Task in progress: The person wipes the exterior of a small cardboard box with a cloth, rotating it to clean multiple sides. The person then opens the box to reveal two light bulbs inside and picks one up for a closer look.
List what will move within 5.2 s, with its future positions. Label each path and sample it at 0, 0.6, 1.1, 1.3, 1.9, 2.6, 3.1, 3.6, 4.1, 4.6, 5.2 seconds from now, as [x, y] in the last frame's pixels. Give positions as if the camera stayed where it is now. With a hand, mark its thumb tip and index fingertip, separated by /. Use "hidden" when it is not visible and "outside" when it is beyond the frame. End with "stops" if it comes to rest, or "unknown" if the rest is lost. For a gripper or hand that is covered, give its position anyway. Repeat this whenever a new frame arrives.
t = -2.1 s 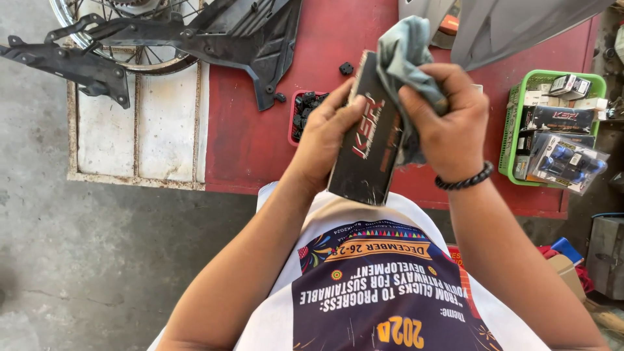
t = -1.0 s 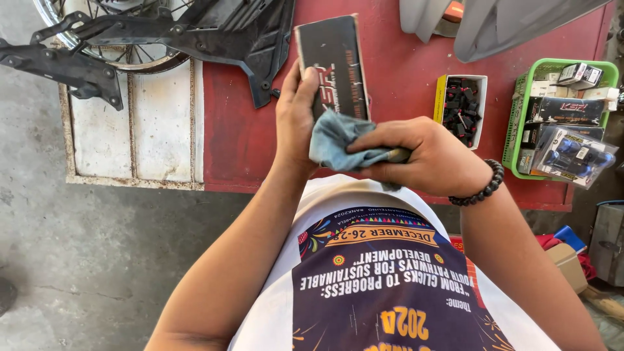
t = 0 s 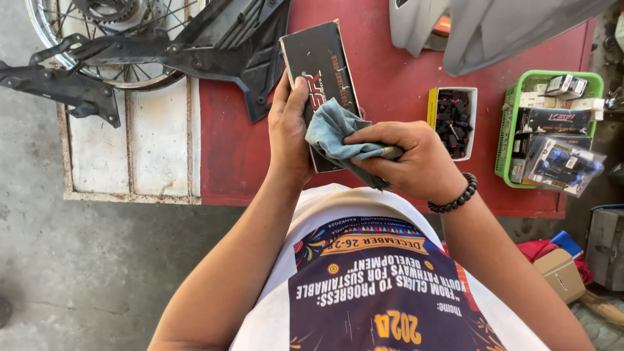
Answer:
black KSR cardboard box: [326, 95] [329, 97] [348, 114] [344, 107] [354, 112] [350, 104] [346, 110] [345, 99] [361, 114] [374, 121] [354, 107]
blue-grey cloth: [341, 137] [346, 138] [364, 107] [351, 130] [355, 125] [357, 147] [355, 108] [352, 149] [367, 110] [382, 105] [360, 130]
left hand: [299, 85]/[306, 62] [306, 85]/[311, 64] [325, 93]/[317, 74] [317, 87]/[311, 67] [327, 91]/[326, 65] [326, 89]/[329, 66] [324, 95]/[325, 65] [323, 86]/[316, 58] [336, 102]/[333, 68] [351, 104]/[350, 74] [331, 90]/[327, 64]
right hand: [363, 166]/[350, 143] [368, 167]/[359, 144] [372, 135]/[368, 111] [367, 159]/[362, 137] [378, 150]/[368, 126] [388, 169]/[367, 153] [368, 146]/[361, 113] [384, 173]/[362, 155] [388, 138]/[377, 117] [401, 138]/[387, 115] [388, 150]/[373, 135]

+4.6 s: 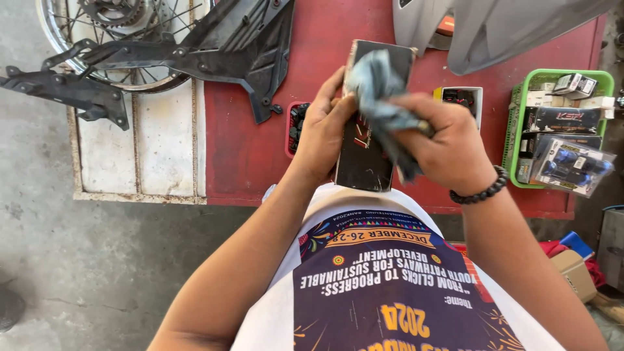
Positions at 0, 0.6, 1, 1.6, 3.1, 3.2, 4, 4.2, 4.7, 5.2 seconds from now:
black KSR cardboard box: [373, 116] [353, 103] [356, 104] [371, 114] [375, 118] [369, 111] [365, 105] [369, 112] stops
blue-grey cloth: [381, 99] [360, 126] [357, 137] [379, 100] [393, 89] [377, 105] [368, 133] [378, 101] [378, 105] [373, 121]
left hand: [350, 100]/[349, 70] [330, 86]/[326, 60] [332, 89]/[327, 64] [347, 98]/[346, 68] [355, 93]/[354, 71] [345, 96]/[343, 69] [338, 91]/[337, 62] [341, 95]/[343, 70] stops
right hand: [401, 132]/[386, 109] [388, 144]/[372, 130] [397, 160]/[371, 147] [394, 126]/[383, 107] [403, 109]/[397, 90] [402, 133]/[384, 112] [395, 149]/[377, 133] [391, 124]/[384, 102] [391, 124]/[382, 107] [393, 142]/[380, 128]

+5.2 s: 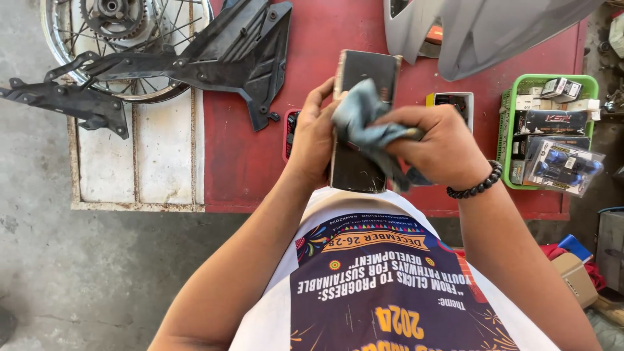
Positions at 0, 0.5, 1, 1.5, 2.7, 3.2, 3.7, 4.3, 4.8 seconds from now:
black KSR cardboard box: [364, 121] [352, 113] [347, 113] [357, 120] [341, 105] [342, 105] [354, 105] [340, 101] [339, 99]
blue-grey cloth: [369, 125] [358, 159] [351, 164] [357, 139] [349, 154] [352, 161] [364, 105] [351, 159] [349, 148]
left hand: [340, 98]/[335, 80] [327, 91]/[324, 75] [324, 92]/[322, 75] [340, 94]/[336, 78] [320, 81]/[314, 70] [316, 81]/[311, 70] [326, 86]/[329, 66] [315, 77]/[305, 64] [316, 77]/[308, 63]
right hand: [389, 146]/[375, 132] [381, 173]/[368, 159] [375, 177]/[363, 166] [381, 156]/[372, 147] [375, 170]/[361, 157] [378, 170]/[366, 166] [382, 126]/[371, 109] [375, 174]/[361, 166] [374, 162]/[366, 154]

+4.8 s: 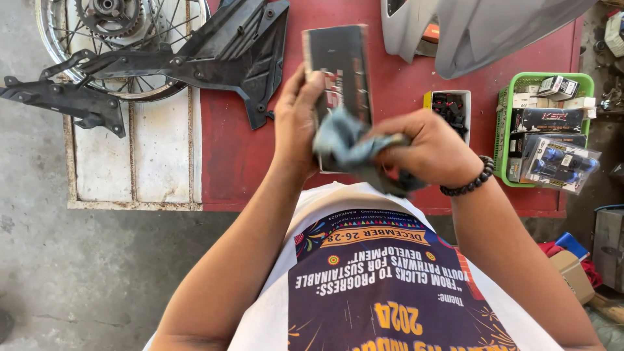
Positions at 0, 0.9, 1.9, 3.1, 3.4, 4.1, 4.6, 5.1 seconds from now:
black KSR cardboard box: [339, 98] [349, 106] [362, 117] [353, 109] [367, 121] [348, 97] stops
blue-grey cloth: [349, 147] [352, 160] [357, 135] [360, 114] [388, 91] [348, 141] [351, 147] [350, 151]
left hand: [316, 75]/[308, 62] [324, 88]/[322, 67] [344, 88]/[343, 68] [328, 82]/[327, 67] [346, 96]/[357, 75] [321, 78]/[320, 58] [322, 85]/[321, 61] [327, 75]/[320, 62]
right hand: [374, 161]/[366, 153] [391, 172]/[364, 166] [383, 152]/[375, 145] [387, 138]/[371, 121] [399, 111]/[395, 91] [390, 166]/[362, 147] [399, 166]/[366, 153] [376, 166]/[362, 153]

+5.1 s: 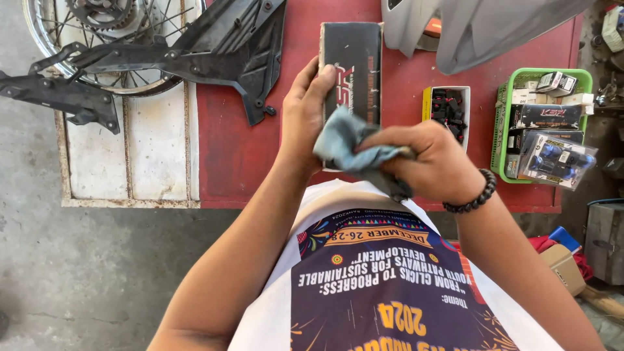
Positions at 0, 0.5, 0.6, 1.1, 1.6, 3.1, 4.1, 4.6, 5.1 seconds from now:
black KSR cardboard box: [351, 97] [345, 105] [360, 109] [363, 118] [359, 111] [365, 121] [367, 116] [359, 112] [345, 105]
blue-grey cloth: [351, 147] [354, 162] [358, 129] [368, 113] [363, 100] [385, 79] [390, 66] [382, 76] [348, 144]
left hand: [328, 70]/[320, 56] [324, 77]/[318, 64] [343, 80]/[338, 63] [344, 95]/[347, 74] [331, 96]/[335, 69] [345, 91]/[356, 75] [345, 87]/[353, 71] [338, 84]/[333, 65] [335, 81]/[337, 88]
right hand: [377, 163]/[363, 150] [382, 170]/[364, 165] [384, 143]/[370, 134] [390, 127]/[378, 121] [395, 126]/[378, 105] [396, 95]/[390, 78] [401, 81]/[398, 62] [393, 92]/[385, 76] [366, 150]/[356, 145]

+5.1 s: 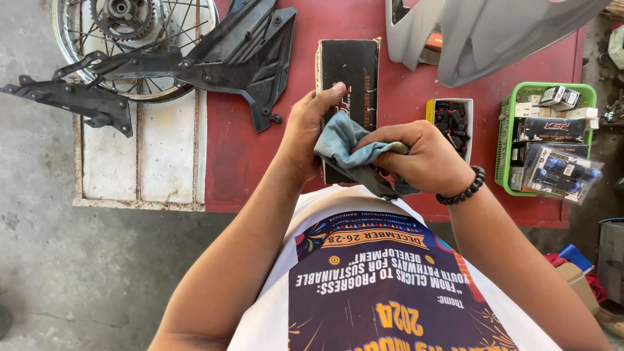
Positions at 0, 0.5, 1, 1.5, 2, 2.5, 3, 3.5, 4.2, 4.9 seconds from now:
black KSR cardboard box: [349, 111] [346, 108] [351, 111] [359, 114] [366, 124] [359, 121] [360, 121] [362, 126] [323, 108] [369, 130]
blue-grey cloth: [352, 149] [349, 152] [354, 130] [368, 95] [374, 103] [369, 101] [368, 106] [368, 117] [346, 163] [377, 122]
left hand: [339, 88]/[342, 95] [331, 81]/[339, 91] [333, 85]/[342, 94] [343, 92]/[352, 98] [353, 99]/[361, 109] [340, 93]/[352, 107] [341, 93]/[350, 106] [346, 93]/[351, 112] [311, 75]/[329, 92] [351, 99]/[358, 116]
right hand: [370, 155]/[360, 150] [382, 161]/[361, 152] [378, 143]/[367, 132] [383, 108]/[373, 95] [394, 115]/[381, 102] [387, 115]/[374, 103] [387, 114]/[373, 107] [386, 127]/[377, 118] [372, 168]/[354, 160] [398, 132]/[382, 123]

